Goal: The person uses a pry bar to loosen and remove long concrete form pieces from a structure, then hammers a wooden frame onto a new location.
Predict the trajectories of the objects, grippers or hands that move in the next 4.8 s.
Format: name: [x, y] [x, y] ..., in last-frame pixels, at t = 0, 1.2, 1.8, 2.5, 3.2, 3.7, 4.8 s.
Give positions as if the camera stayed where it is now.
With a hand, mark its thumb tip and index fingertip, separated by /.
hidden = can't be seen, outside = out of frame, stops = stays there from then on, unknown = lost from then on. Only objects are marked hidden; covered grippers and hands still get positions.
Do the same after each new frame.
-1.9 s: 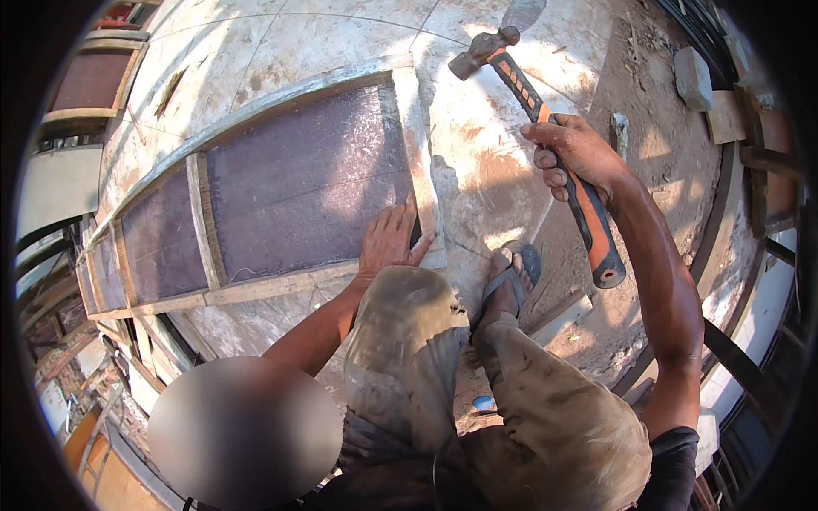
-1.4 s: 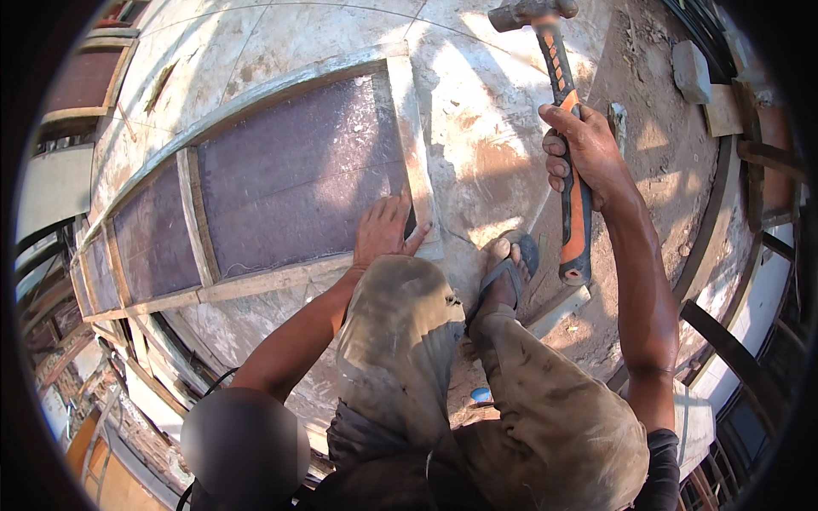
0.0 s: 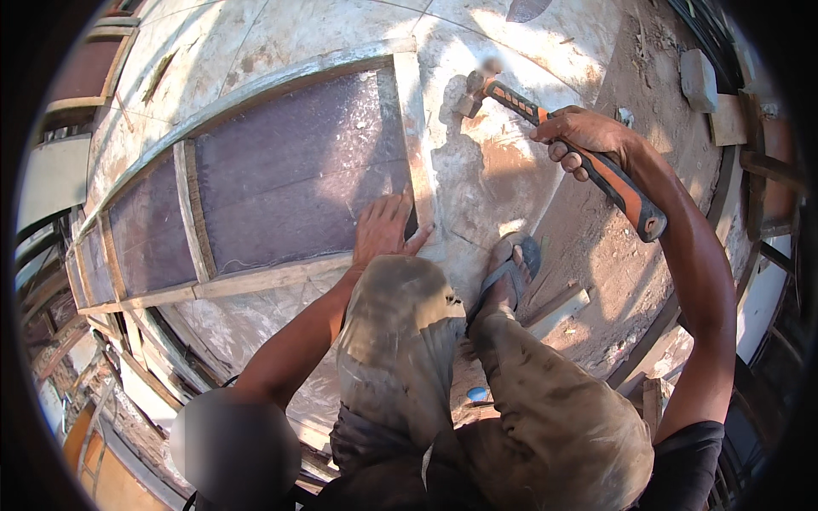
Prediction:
ball-peen hammer with orange and black handle: [565, 138] [531, 197] [526, 233] [567, 292] [508, 312] [534, 303] [579, 357]
long wood-framed purple plywood form panel: [240, 199] [241, 197] [234, 207] [248, 221] [250, 213] [262, 223] [159, 321]
left hand: [428, 229]/[405, 189] [426, 223]/[408, 189] [424, 220]/[402, 182] [404, 263]/[407, 224] [395, 256]/[385, 225] [397, 263]/[382, 228] [374, 411]/[344, 371]
right hand: [536, 133]/[541, 141] [514, 168]/[514, 174] [507, 215]/[513, 219] [556, 278]/[562, 283] [497, 310]/[500, 311] [519, 309]/[521, 315] [567, 370]/[571, 372]

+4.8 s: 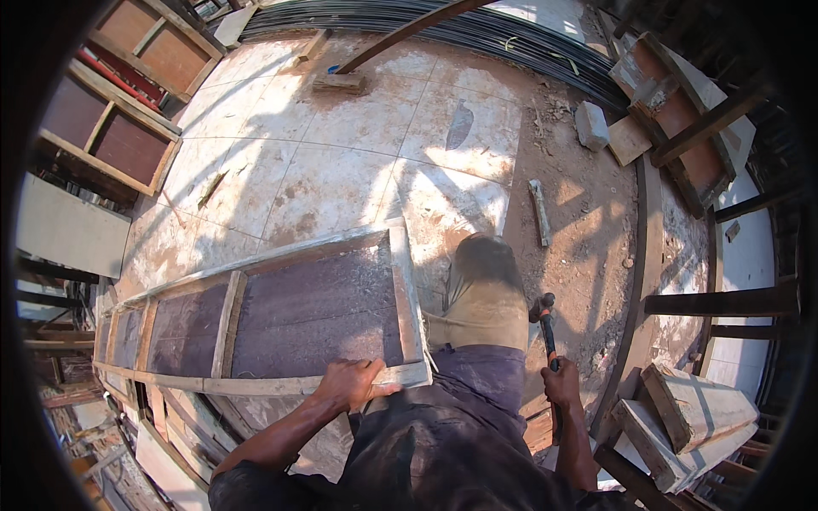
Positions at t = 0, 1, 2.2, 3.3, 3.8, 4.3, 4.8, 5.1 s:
ball-peen hammer with orange and black handle: [552, 358] hidden [562, 326] [518, 270] [445, 336] [544, 268] [464, 313] [451, 332]
long wood-framed purple plywood form panel: [249, 319] [209, 359] [171, 350] [130, 384] [134, 372] [189, 349] [230, 335] [240, 335]
left hand: [399, 388]/[376, 369] [361, 455]/[345, 438] [358, 367]/[295, 327] [260, 313]/[213, 284] [260, 283]/[211, 282] [347, 331]/[301, 308] [392, 345]/[349, 325] [400, 353]/[364, 333]
right hand: [547, 371]/[551, 372] [531, 325]/[532, 333] [555, 336]/[557, 342] [482, 298]/[489, 303] [438, 351]/[447, 349] [503, 272]/[512, 286] [437, 314]/[439, 313] [430, 317]/[428, 321]

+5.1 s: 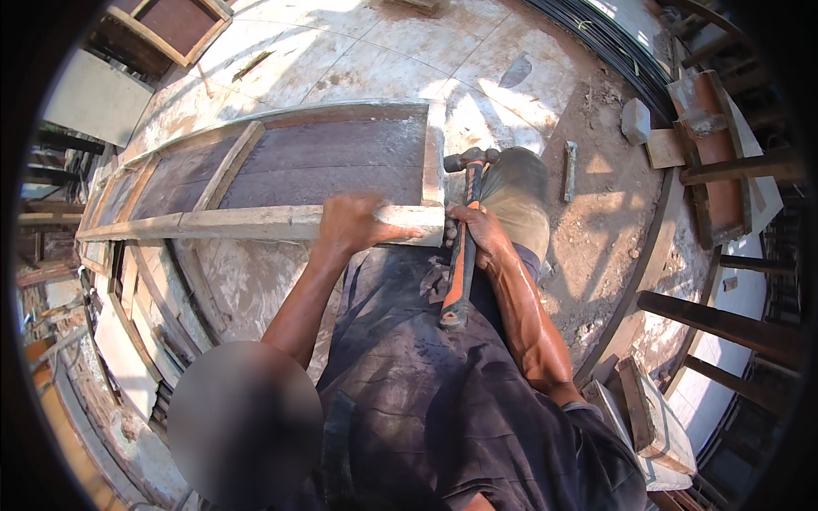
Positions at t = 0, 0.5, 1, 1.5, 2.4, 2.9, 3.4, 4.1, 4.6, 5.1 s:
ball-peen hammer with orange and black handle: [467, 230] [468, 225] [516, 134] [464, 134] [482, 147] [542, 125] [513, 179] [563, 134] [565, 156] [553, 197]
long wood-framed purple plywood form panel: [249, 176] [246, 166] [188, 178] [158, 201] [257, 73] [260, 88] [251, 101] [262, 114] [266, 103] [274, 121]
left hand: [412, 233]/[380, 205] [401, 238]/[371, 207] [399, 240]/[345, 215] [410, 242]/[361, 216] [447, 66]/[395, 77] [435, 43]/[393, 65] [433, 52]/[388, 72] [426, 74]/[381, 95] [424, 69]/[378, 91] [414, 100]/[370, 123]
right hand: [449, 208]/[447, 212] [454, 198]/[449, 206] [498, 136]/[499, 134] [447, 128]/[463, 137] [467, 131]/[467, 140] [529, 122]/[530, 136] [504, 172]/[510, 195] [544, 118]/[545, 147] [561, 129]/[559, 153] [545, 168]/[545, 185]

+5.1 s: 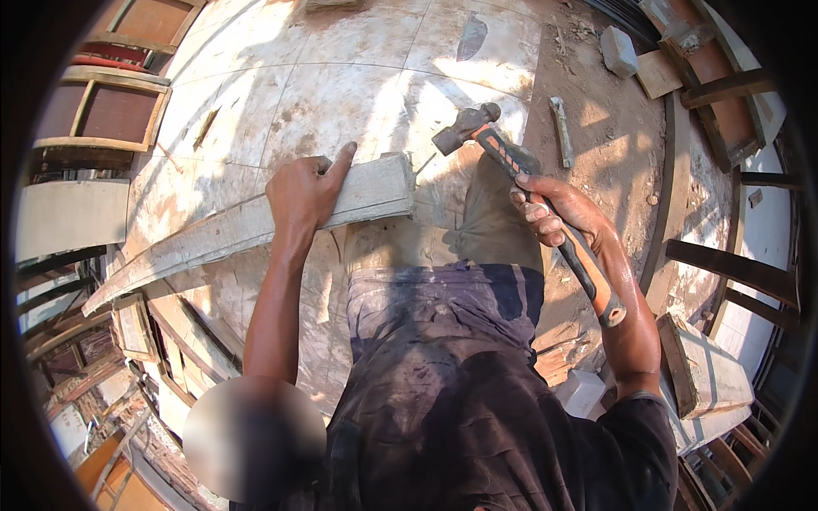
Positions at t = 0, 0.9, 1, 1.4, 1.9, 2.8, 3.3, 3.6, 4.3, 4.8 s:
ball-peen hammer with orange and black handle: [539, 204] [536, 199] [541, 199] [537, 182] [553, 170] [582, 181] [549, 196] [578, 157] [522, 181] [521, 174]
left hand: [351, 145]/[319, 182] [346, 139]/[313, 182] [345, 137]/[313, 181] [345, 136]/[312, 180] [347, 133]/[313, 178] [342, 125]/[307, 170] [342, 131]/[310, 174] [347, 123]/[313, 168] [344, 118]/[310, 164] [342, 115]/[310, 159]
right hand: [523, 172]/[527, 192] [516, 171]/[528, 189] [525, 174]/[536, 191] [521, 159]/[531, 175] [540, 146]/[543, 163] [568, 148]/[576, 167] [537, 166]/[548, 188] [562, 117]/[567, 131] [500, 180]/[511, 185] [498, 164]/[506, 167]

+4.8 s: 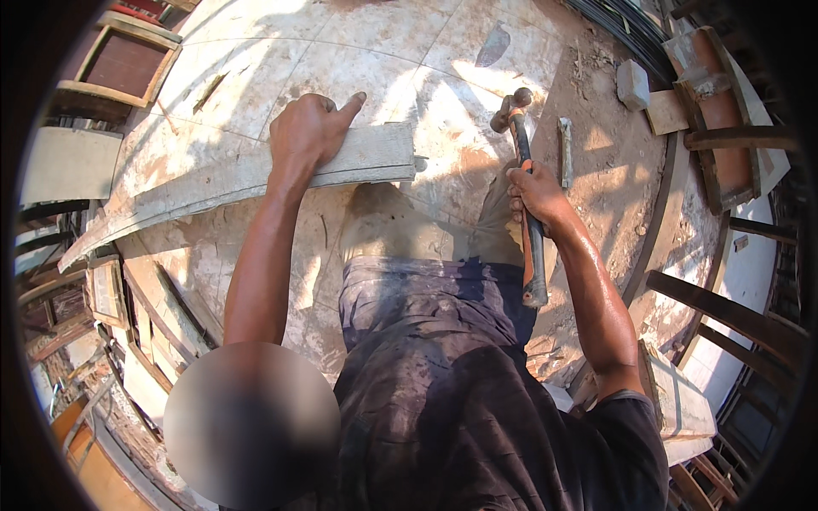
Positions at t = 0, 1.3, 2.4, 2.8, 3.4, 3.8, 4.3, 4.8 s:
ball-peen hammer with orange and black handle: [528, 189] [468, 212] [450, 213] [508, 227] [483, 213] [497, 204] [531, 199] [507, 224]
long wood-framed purple plywood form panel: [217, 187] [230, 149] [222, 152] [231, 183] [230, 216] [242, 221] [248, 214] [245, 212]
left hand: [364, 100]/[322, 138] [355, 48]/[318, 74] [358, 60]/[319, 90] [354, 104]/[317, 141] [388, 243]/[368, 243] [404, 277]/[380, 253] [395, 278]/[374, 250] [393, 278]/[370, 252]
right hand: [507, 176]/[514, 180] [480, 173]/[481, 193] [448, 187]/[455, 207] [495, 192]/[496, 203] [470, 192]/[469, 198] [485, 186]/[481, 196] [512, 171]/[523, 189] [496, 210]/[498, 220]

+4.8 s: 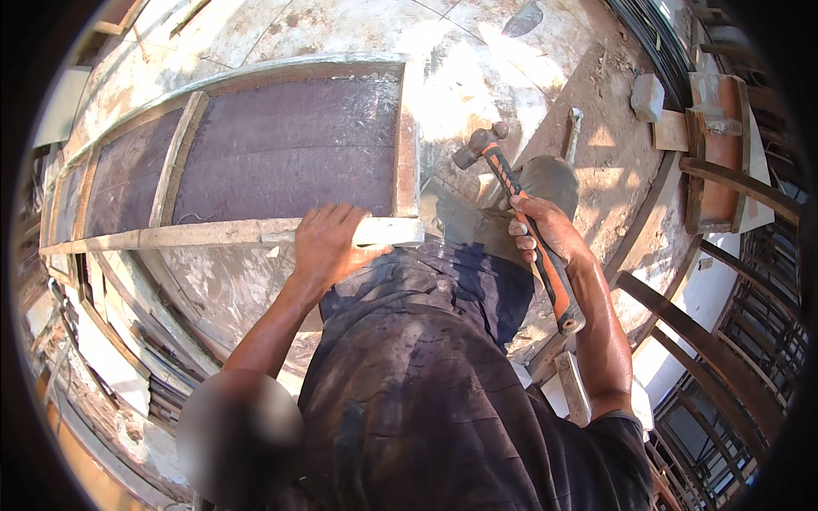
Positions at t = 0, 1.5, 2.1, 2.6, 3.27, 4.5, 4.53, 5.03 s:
ball-peen hammer with orange and black handle: [524, 217] [460, 162] [460, 162] [460, 162] [476, 167] [558, 232] [566, 228] [562, 242]
long wood-framed purple plywood form panel: [217, 160] [210, 161] [202, 164] [209, 163] [211, 144] [218, 136] stops
left hand: [385, 251]/[363, 219] [388, 245]/[364, 202] [383, 236]/[360, 196] [387, 237]/[365, 197] [396, 211]/[359, 178] [393, 196]/[358, 171] stops
right hand: [513, 198]/[512, 208] [426, 163]/[422, 166] [431, 182]/[437, 177] [427, 168]/[440, 176] [459, 155]/[458, 159] [553, 212]/[543, 221] [565, 207]/[554, 216] [566, 223]/[557, 233]

